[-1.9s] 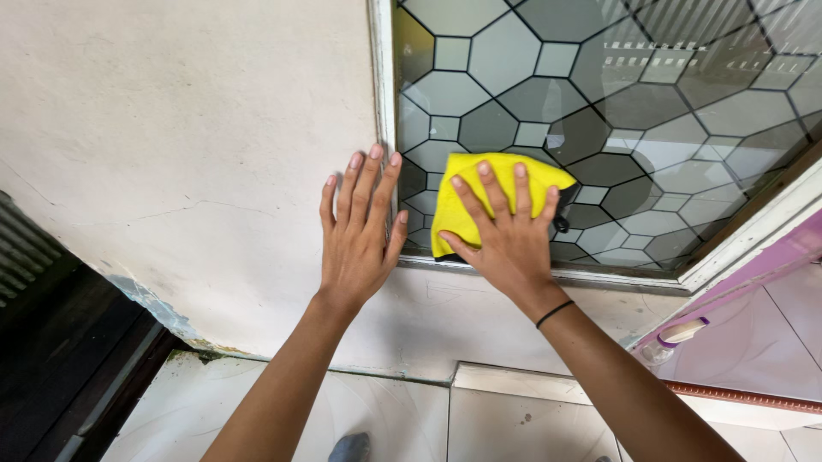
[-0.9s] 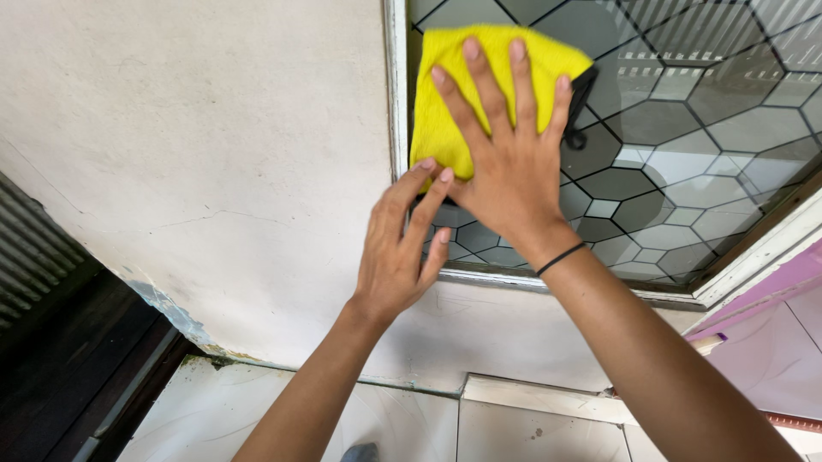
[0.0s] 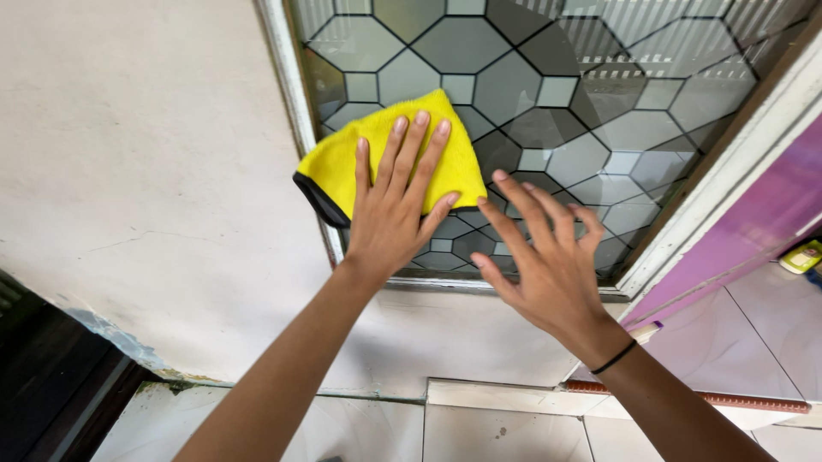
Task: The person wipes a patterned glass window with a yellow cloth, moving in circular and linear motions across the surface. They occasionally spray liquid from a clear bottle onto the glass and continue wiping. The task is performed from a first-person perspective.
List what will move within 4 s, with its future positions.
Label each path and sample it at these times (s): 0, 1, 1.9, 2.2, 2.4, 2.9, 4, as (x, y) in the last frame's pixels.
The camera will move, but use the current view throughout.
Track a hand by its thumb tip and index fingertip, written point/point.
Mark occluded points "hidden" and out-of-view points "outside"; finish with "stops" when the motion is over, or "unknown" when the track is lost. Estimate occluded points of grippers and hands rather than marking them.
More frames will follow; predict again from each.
yellow cloth with black trim: (392, 164) (586, 118) (529, 232) (448, 222) (423, 218) (480, 222) (549, 219)
left hand: (457, 194)/(441, 130) (619, 183)/(665, 110) (560, 260)/(592, 224) (494, 262)/(508, 214) (471, 256)/(482, 210) (524, 261)/(544, 216) (580, 250)/(612, 208)
right hand: (475, 255)/(486, 203) (675, 225)/(693, 177) (620, 226)/(648, 179) (607, 222)/(634, 176) (617, 220)/(642, 176) (643, 223)/(673, 181) (600, 256)/(634, 213)

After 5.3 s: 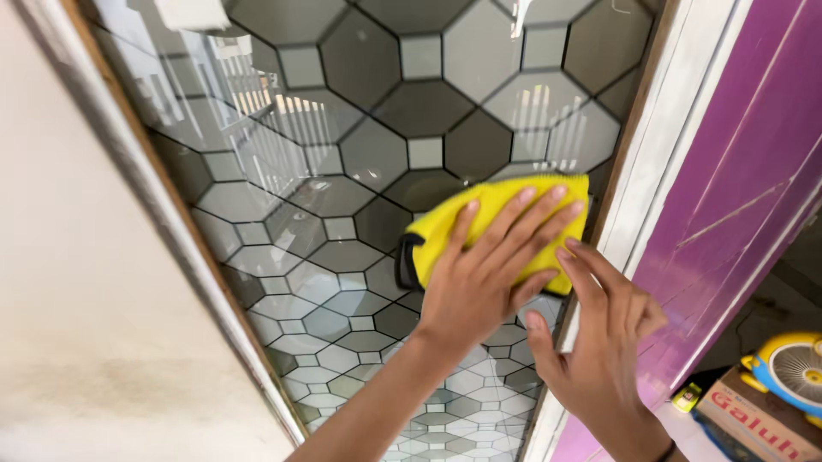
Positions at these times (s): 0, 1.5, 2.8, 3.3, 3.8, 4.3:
yellow cloth with black trim: (498, 236) (535, 48) (366, 15) (290, 50) (341, 142) (508, 63)
left hand: (557, 268)/(573, 206) (362, 121)/(305, 10) (282, 112)/(205, 31) (282, 143)/(213, 51) (329, 181)/(280, 99) (392, 191)/(353, 102)
right hand: (532, 313)/(569, 257) (451, 101)/outside (288, 42)/outside (244, 128)/(198, 33) (317, 212)/(288, 140) (434, 99)/outside

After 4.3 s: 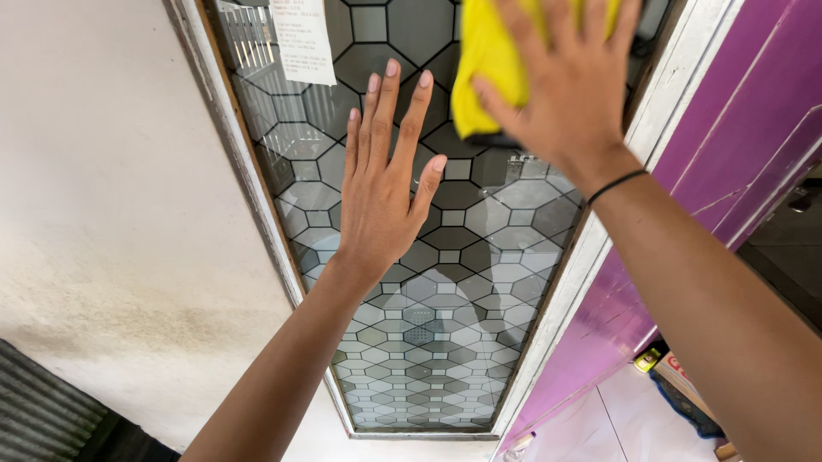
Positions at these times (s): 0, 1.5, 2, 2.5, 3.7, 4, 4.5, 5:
yellow cloth with black trim: (539, 62) (525, 190) (557, 94) (553, 131) (373, 164) (332, 145) (350, 193) (409, 227)
left hand: (443, 155)/(423, 87) (470, 214)/(460, 154) (457, 209)/(446, 149) (437, 215)/(421, 159) (316, 219)/(284, 166) (299, 239)/(267, 187) (323, 245)/(294, 195) (374, 253)/(353, 204)
right hand: (478, 84)/outside (469, 217)/(491, 163) (507, 92)/(547, 30) (485, 153)/(522, 80) (338, 202)/(317, 145) (294, 172)/(282, 103) (319, 228)/(309, 180) (382, 259)/(370, 216)

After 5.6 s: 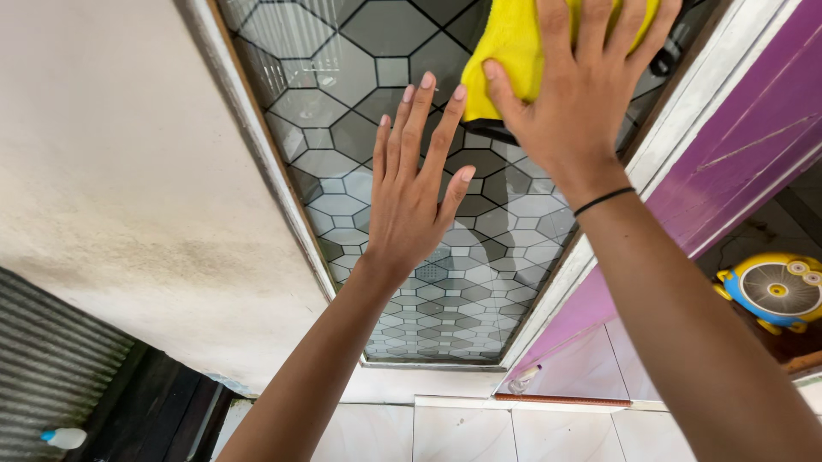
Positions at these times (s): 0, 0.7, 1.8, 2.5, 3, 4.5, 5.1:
yellow cloth with black trim: (559, 58) (530, 119) (564, 112) (495, 201) (442, 54) (399, 95) (358, 97)
left hand: (471, 167)/(455, 99) (543, 178)/(533, 107) (618, 146)/(643, 94) (541, 223)/(564, 187) (529, 59)/(512, 2) (339, 175)/(317, 129) (312, 189)/(283, 143)
right hand: (496, 72)/outside (505, 159)/(539, 100) (639, 167)/(643, 153) (612, 180)/(612, 162) (575, 158)/(573, 138) (375, 138)/(369, 67) (320, 104)/(327, 59)

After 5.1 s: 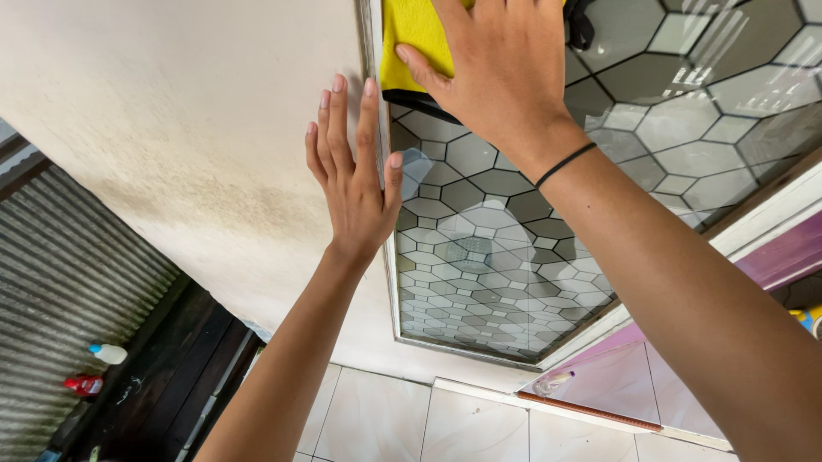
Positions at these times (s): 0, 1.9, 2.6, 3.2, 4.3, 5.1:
yellow cloth with black trim: (469, 45) (642, 118) (600, 143) (507, 125) (579, 154) (528, 150)
left hand: (395, 152)/(369, 94) (526, 176)/(524, 122) (497, 176)/(492, 127) (481, 170)/(468, 118) (485, 185)/(478, 139) (462, 171)/(455, 135)
right hand: (421, 50)/outside (601, 122)/(638, 78) (526, 174)/(561, 107) (470, 155)/(478, 99) (516, 172)/(546, 118) unknown

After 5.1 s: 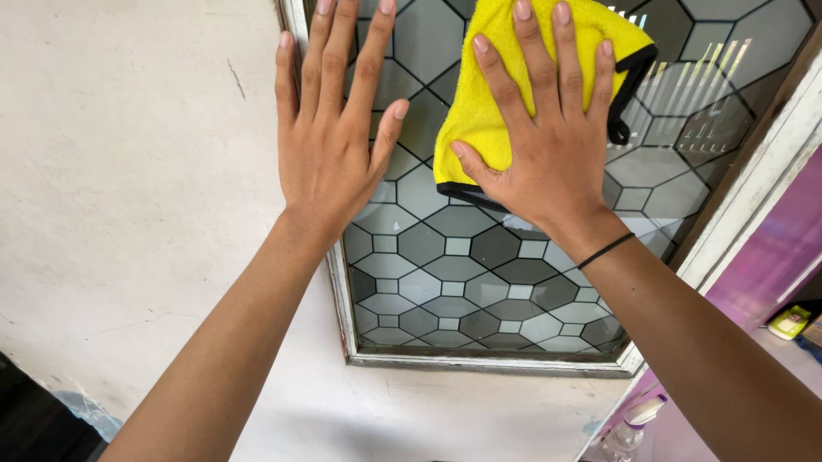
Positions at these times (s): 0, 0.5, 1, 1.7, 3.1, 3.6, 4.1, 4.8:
yellow cloth with black trim: (517, 35) (473, 52) (442, 76) (402, 106) outside hidden hidden outside
left hand: (407, 96)/(385, 15) (377, 86)/outside (368, 80)/outside (367, 87)/outside outside unknown

